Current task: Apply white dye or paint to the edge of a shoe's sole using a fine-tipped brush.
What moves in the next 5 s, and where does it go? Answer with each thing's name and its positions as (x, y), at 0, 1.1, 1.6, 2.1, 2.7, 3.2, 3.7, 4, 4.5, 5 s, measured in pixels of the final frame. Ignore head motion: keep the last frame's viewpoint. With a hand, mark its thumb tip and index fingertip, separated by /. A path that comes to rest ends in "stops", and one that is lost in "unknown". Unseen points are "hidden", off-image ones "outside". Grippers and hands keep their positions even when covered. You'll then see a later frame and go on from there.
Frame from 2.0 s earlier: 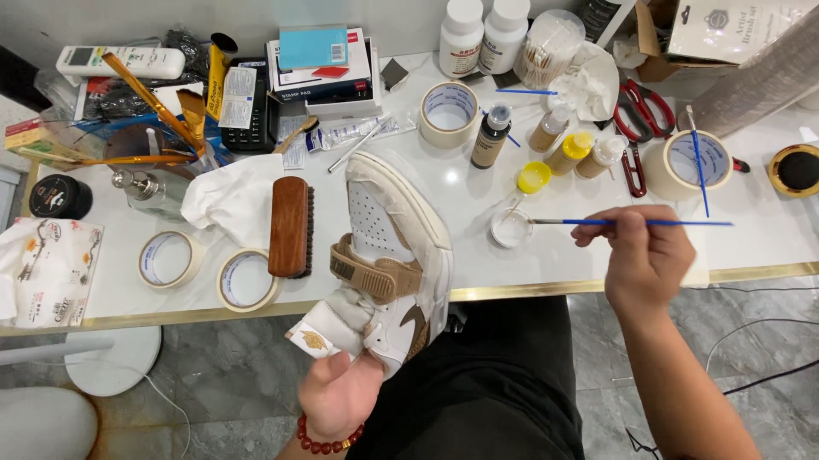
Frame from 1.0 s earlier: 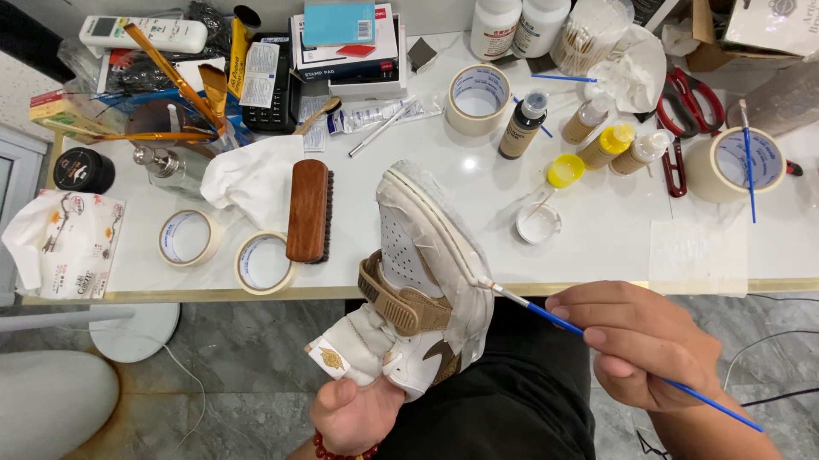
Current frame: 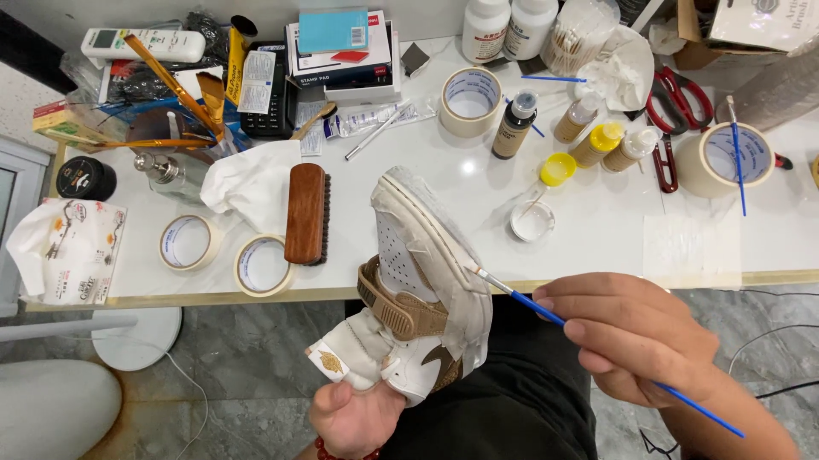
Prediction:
white and tan sneaker: (417, 289) (418, 288) (420, 288) (423, 294) (425, 294) (423, 297) stops
blue fine-tipped paintbrush: (604, 350) (620, 370) (614, 370) (596, 373) (603, 376) (606, 371) (600, 376) (607, 381) (607, 383) (613, 385)
left hand: (340, 385)/(381, 317) (335, 379)/(383, 325) (331, 378)/(384, 323) (336, 381)/(392, 325) (337, 390)/(390, 330) (336, 392)/(392, 329) (331, 397)/(390, 326) stops
right hand: (573, 347)/(575, 312) (588, 373)/(584, 336) (596, 388)/(588, 346) (578, 391)/(576, 346) (599, 400)/(591, 355) (593, 389)/(588, 344) (591, 397)/(580, 352) (607, 405)/(591, 364) (599, 407)/(593, 364) (596, 398)/(597, 364)

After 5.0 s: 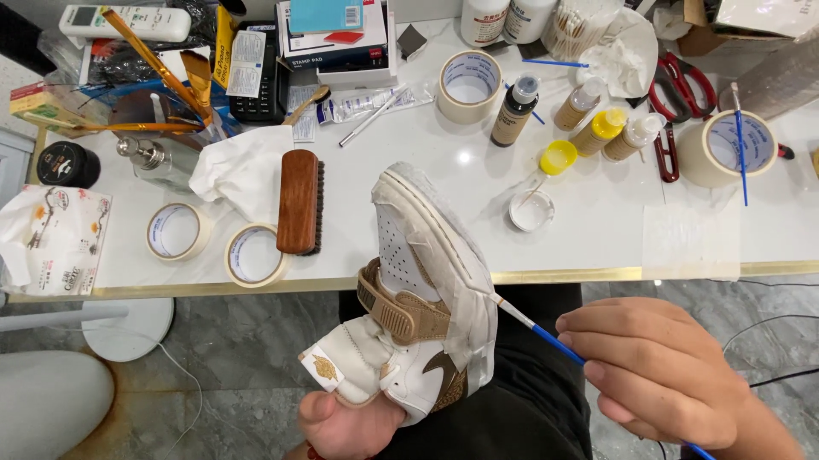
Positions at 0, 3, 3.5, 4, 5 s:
white and tan sneaker: (417, 296) hidden hidden (436, 314) (433, 318)
blue fine-tipped paintbrush: (612, 382) (662, 380) (655, 399) (640, 405) (650, 389)
right hand: (594, 396)/(595, 361) (637, 390)/(633, 336) (621, 390)/(619, 349) (610, 393)/(611, 370) (619, 397)/(614, 358)

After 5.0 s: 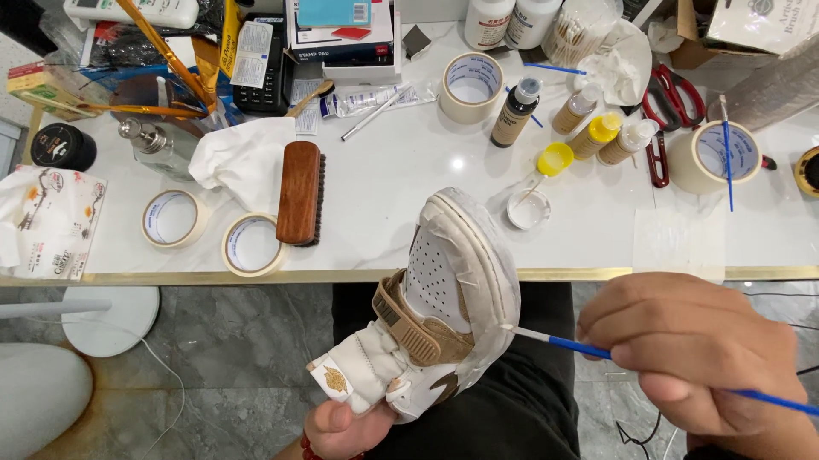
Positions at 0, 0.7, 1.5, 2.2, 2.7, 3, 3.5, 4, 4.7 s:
white and tan sneaker: (433, 312) (436, 315) (448, 322) hidden hidden hidden (399, 279) (392, 282) (404, 290)
blue fine-tipped paintbrush: (660, 368) (676, 277) (739, 228) (740, 248) (804, 251) outside (691, 268) (579, 208) (604, 204)
left hand: (342, 410)/(395, 326) (349, 419)/(395, 328) (362, 422)/(409, 327) unknown
right hand: (633, 374)/(625, 341) (690, 278)/(656, 263) (696, 225)/(654, 236) (735, 238)/(689, 251) (804, 239)/(747, 253) outside (683, 258)/(672, 252) (564, 204)/(566, 207) (596, 193)/(587, 204)

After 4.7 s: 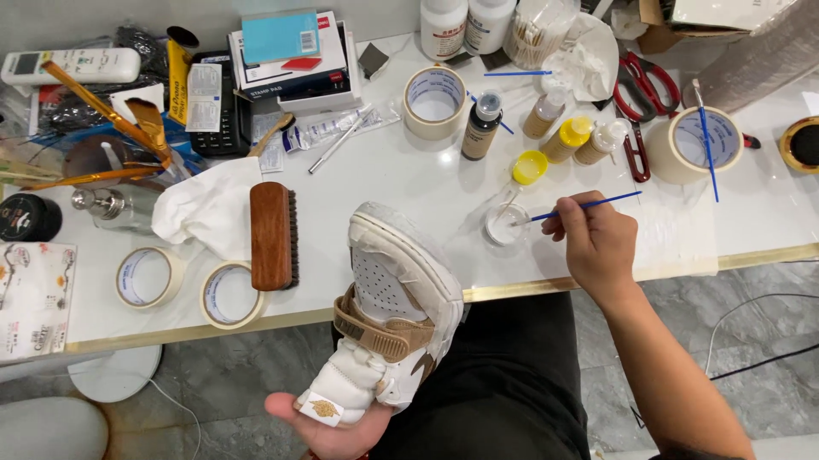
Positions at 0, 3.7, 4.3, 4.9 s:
white and tan sneaker: (389, 316) hidden (406, 327) (406, 328)
blue fine-tipped paintbrush: (576, 208) (612, 403) (582, 404) (582, 403)
right hand: (566, 198)/(559, 209) (604, 418)/(594, 374) (583, 415)/(577, 381) (563, 398)/(577, 380)

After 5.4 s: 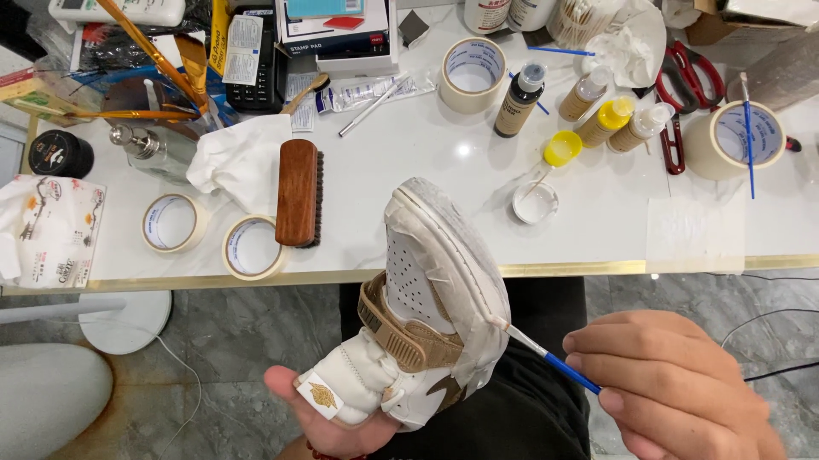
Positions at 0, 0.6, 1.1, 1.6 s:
blue fine-tipped paintbrush: (621, 402) (640, 395) (692, 406) (739, 434)
left hand: (274, 374)/(389, 328) (289, 353)/(386, 316) unknown
right hand: (613, 410)/(609, 381) (643, 411)/(638, 378) (666, 397)/(647, 361) (711, 420)/(692, 385)

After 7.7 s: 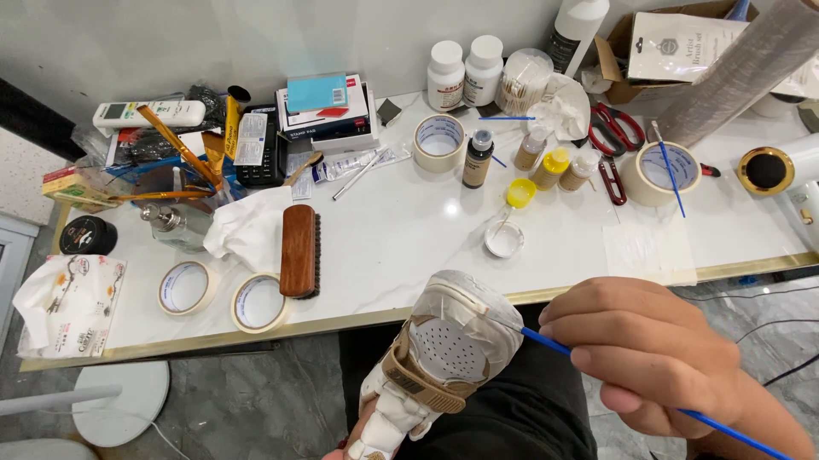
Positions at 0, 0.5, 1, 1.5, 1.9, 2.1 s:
blue fine-tipped paintbrush: (637, 388) (668, 399) (649, 383) (616, 384) (592, 374) (588, 379)
right hand: (604, 393)/(583, 345) (652, 407)/(617, 364) (602, 386)/(581, 337) (585, 389)/(566, 352) (565, 386)/(552, 349) (560, 386)/(546, 354)

